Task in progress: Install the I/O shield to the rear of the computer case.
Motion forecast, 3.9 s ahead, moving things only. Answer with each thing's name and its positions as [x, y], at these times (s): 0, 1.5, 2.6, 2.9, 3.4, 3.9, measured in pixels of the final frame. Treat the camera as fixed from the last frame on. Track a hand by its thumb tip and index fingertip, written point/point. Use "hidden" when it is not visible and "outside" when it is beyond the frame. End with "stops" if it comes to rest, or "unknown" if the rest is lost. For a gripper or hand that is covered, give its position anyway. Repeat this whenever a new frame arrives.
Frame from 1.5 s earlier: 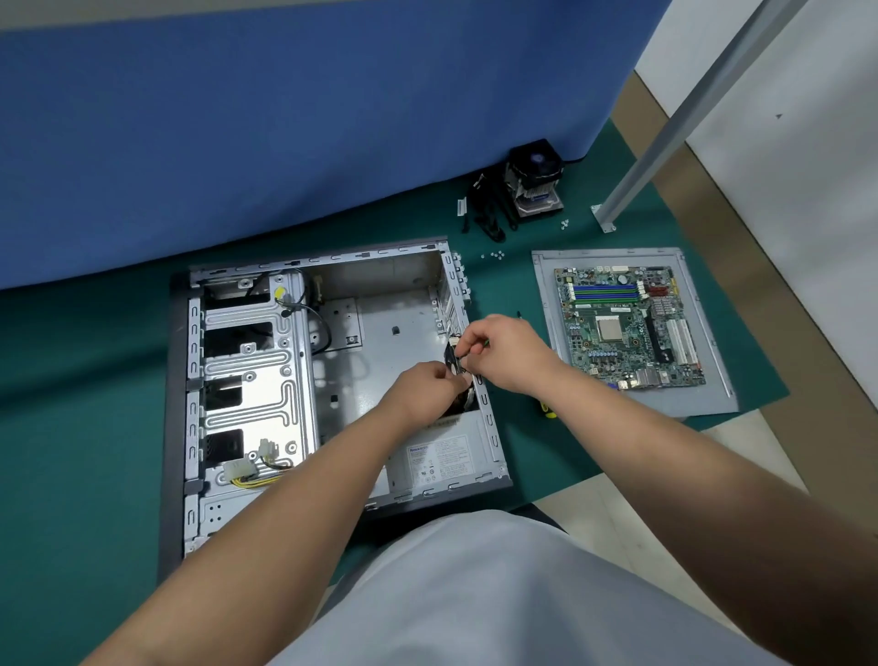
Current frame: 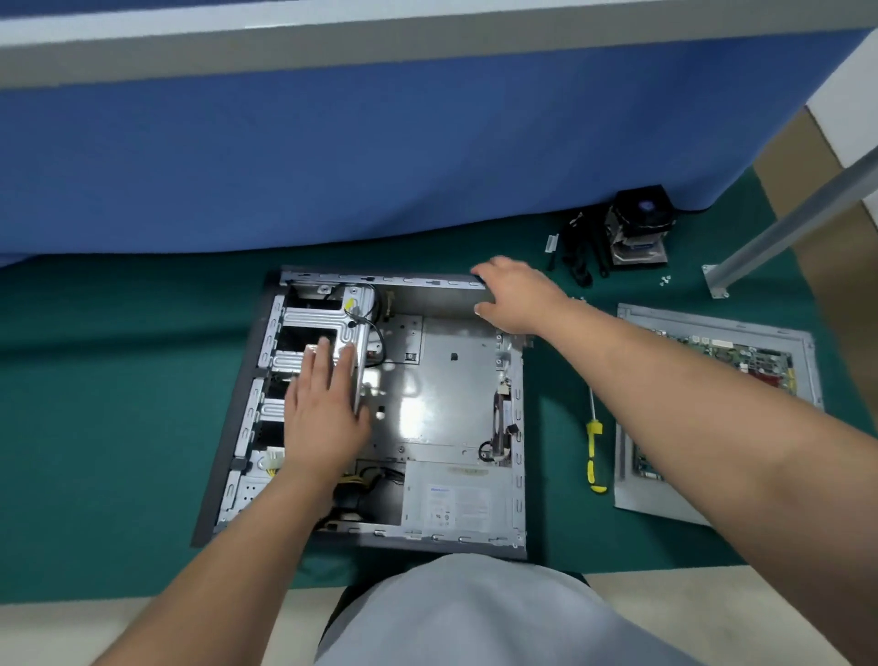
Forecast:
open metal computer case: [377, 409] [400, 363] [424, 377] stops
black power cable with connector: hidden [272, 352] [272, 352] [287, 334] [299, 291] [293, 286]
left hand: [364, 403]/[346, 345] [386, 318]/[420, 283] [310, 351]/[295, 313] [289, 329]/[281, 337] [299, 294]/[299, 285] [308, 310]/[290, 274]
right hand: [478, 305]/[478, 272] [560, 416]/[551, 392] [553, 389]/[554, 373] stops

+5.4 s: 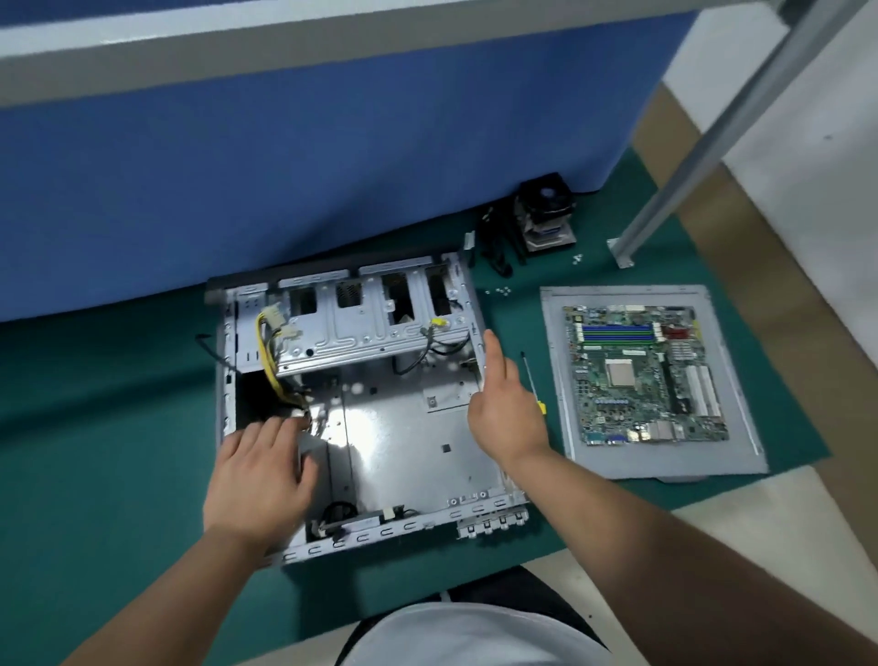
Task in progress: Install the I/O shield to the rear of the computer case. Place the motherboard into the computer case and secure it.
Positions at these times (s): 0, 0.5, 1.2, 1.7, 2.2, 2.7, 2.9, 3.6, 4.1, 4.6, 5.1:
green motherboard: [643, 375] [643, 375] [641, 372] [653, 372] [631, 333] [498, 338] [458, 344] [398, 314] [356, 323] [366, 317] [368, 318]
left hand: [305, 455]/[294, 438] [474, 372]/[489, 359] [610, 401]/[583, 387] [595, 376]/[590, 385] [605, 342]/[561, 352] [468, 371]/[459, 382] [423, 373]/[419, 383] [434, 426]/[411, 312] [378, 406]/[383, 373] [381, 418]/[384, 397] [379, 426]/[380, 412]
right hand: [483, 394]/[491, 333] [531, 352]/[532, 321] [692, 393]/[712, 387] [700, 390]/[731, 402] [698, 339]/[715, 333] [560, 368]/[514, 365] [495, 369]/[478, 375] [398, 382]/[376, 344] [387, 357]/[381, 331] [390, 351]/[391, 349] [393, 353]/[391, 354]

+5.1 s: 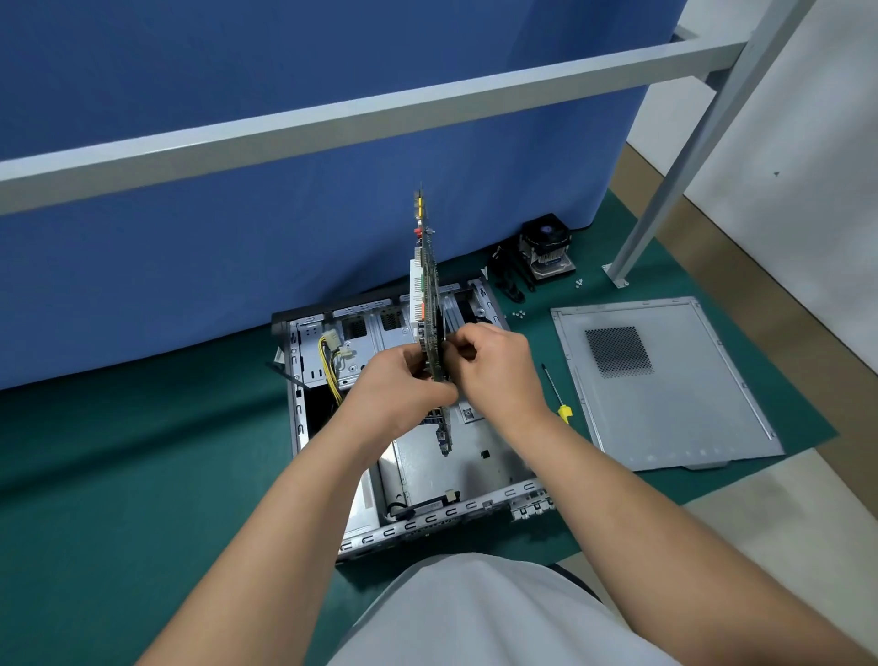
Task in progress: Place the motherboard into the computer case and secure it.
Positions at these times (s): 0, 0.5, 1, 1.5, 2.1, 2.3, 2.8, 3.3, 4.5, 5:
left hand: [449, 398]/[452, 383] [451, 400]/[457, 377] [452, 409]/[460, 385] [450, 409]/[462, 381] [453, 407]/[459, 378] [450, 406]/[458, 379] [449, 400]/[457, 376] [452, 405]/[460, 379] [460, 414]/[467, 387] [463, 413]/[463, 387]
right hand: [449, 347]/[447, 349] [456, 345]/[455, 353] [462, 350]/[458, 348] [461, 351]/[449, 353] [450, 347]/[444, 345] [452, 346]/[446, 344] [447, 342]/[445, 345] [457, 344]/[453, 346] [466, 364]/[445, 353] [455, 369]/[435, 351]

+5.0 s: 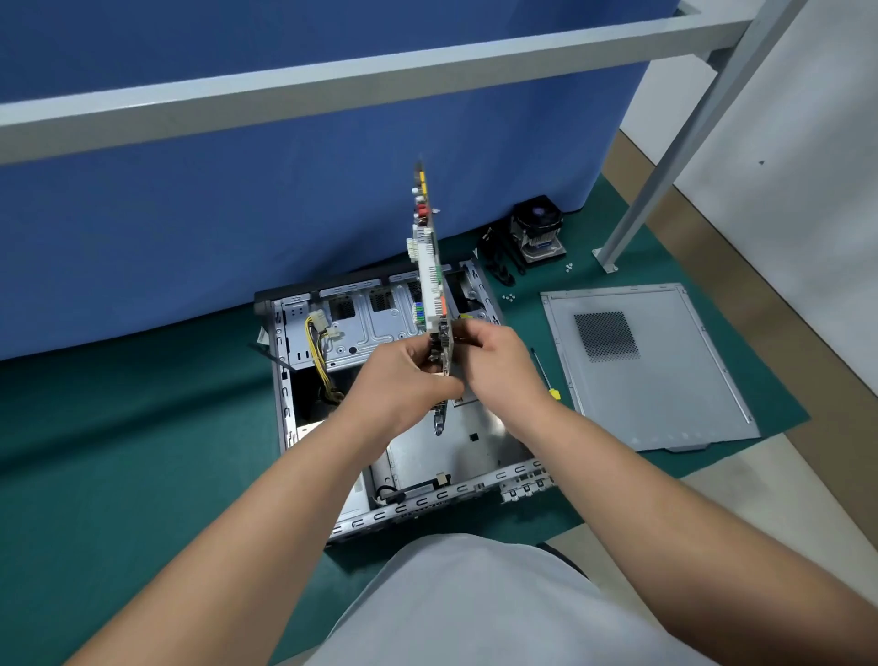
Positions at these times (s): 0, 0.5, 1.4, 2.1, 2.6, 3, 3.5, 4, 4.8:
green motherboard: [434, 298] [463, 306] [449, 359] [422, 392] [435, 438] [436, 430] [426, 410] [424, 408] [431, 418]
left hand: [458, 396]/[458, 370] [445, 396]/[475, 347] [396, 372]/[394, 375] [356, 380]/[367, 381] [378, 414]/[384, 422] [370, 420]/[376, 425] [341, 393]/[342, 360] [334, 392]/[333, 359] [333, 393]/[333, 357]
right hand: [450, 351]/[429, 333] [454, 400]/[443, 358] [497, 374]/[480, 376] [460, 460]/[440, 414] [471, 477]/[450, 447] [459, 466]/[454, 445] [439, 444]/[434, 422] [449, 447]/[432, 426] [460, 474]/[440, 456]

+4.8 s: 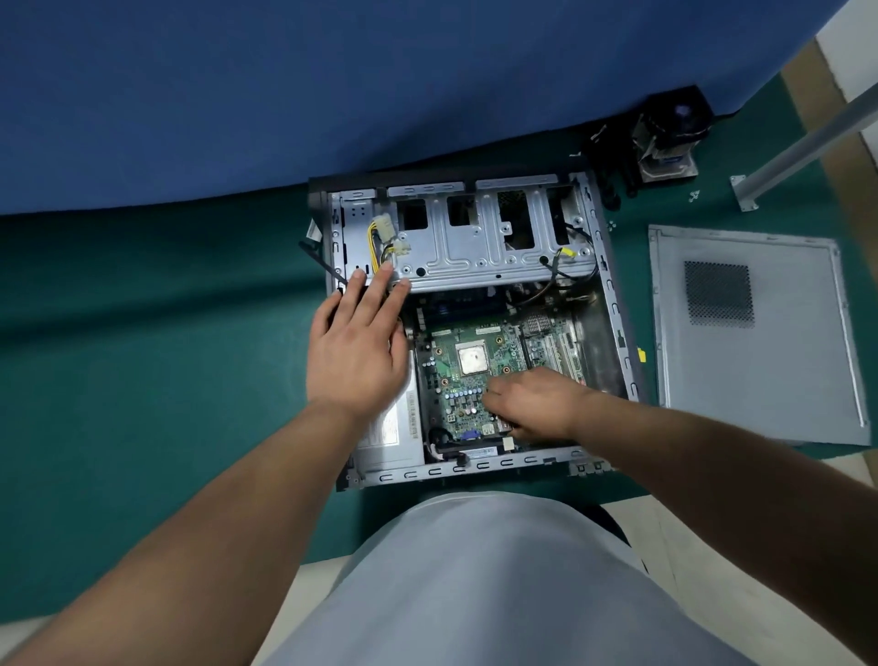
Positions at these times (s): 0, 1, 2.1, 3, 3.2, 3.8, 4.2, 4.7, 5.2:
right hand: [518, 429]/[498, 406] [536, 383]/[540, 388] [547, 385]/[545, 384] [442, 336]/[435, 339] [440, 341]/[435, 337] [518, 328]/[528, 335] [530, 331]/[524, 332] [529, 328]/[528, 332] [476, 393]/[466, 357]

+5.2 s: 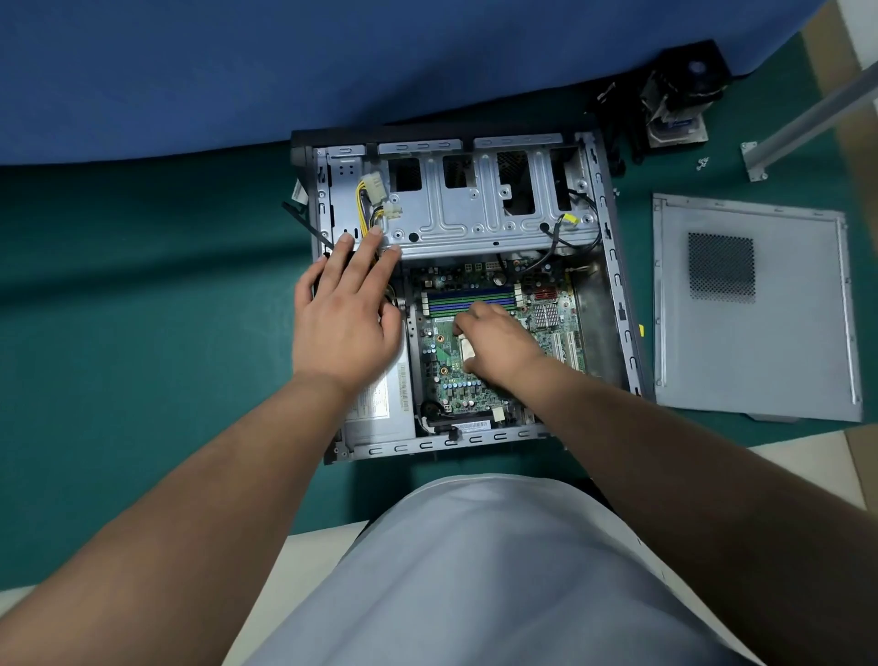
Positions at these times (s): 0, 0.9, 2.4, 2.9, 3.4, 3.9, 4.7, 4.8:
yellow-handled screwdriver: [641, 330] [641, 330] [641, 330] [641, 330] [641, 330] [641, 330] [650, 297] [670, 263]
small silver screw: hidden hidden hidden [627, 200] [621, 264] [617, 290] [574, 283] [563, 276]
left hand: [381, 300]/[388, 247] [382, 301]/[391, 250] [509, 182]/[504, 132] [520, 181]/[509, 136] [618, 270]/[628, 261] [613, 290]/[618, 286] [566, 290]/[570, 282] [554, 280]/[557, 275]
right hand: [469, 366]/[460, 329] [481, 360]/[463, 328] [604, 189]/[591, 182] [631, 202]/[625, 200] [616, 271]/[622, 260] [637, 284]/[634, 268] [656, 321]/[660, 319] [676, 296]/[673, 287]

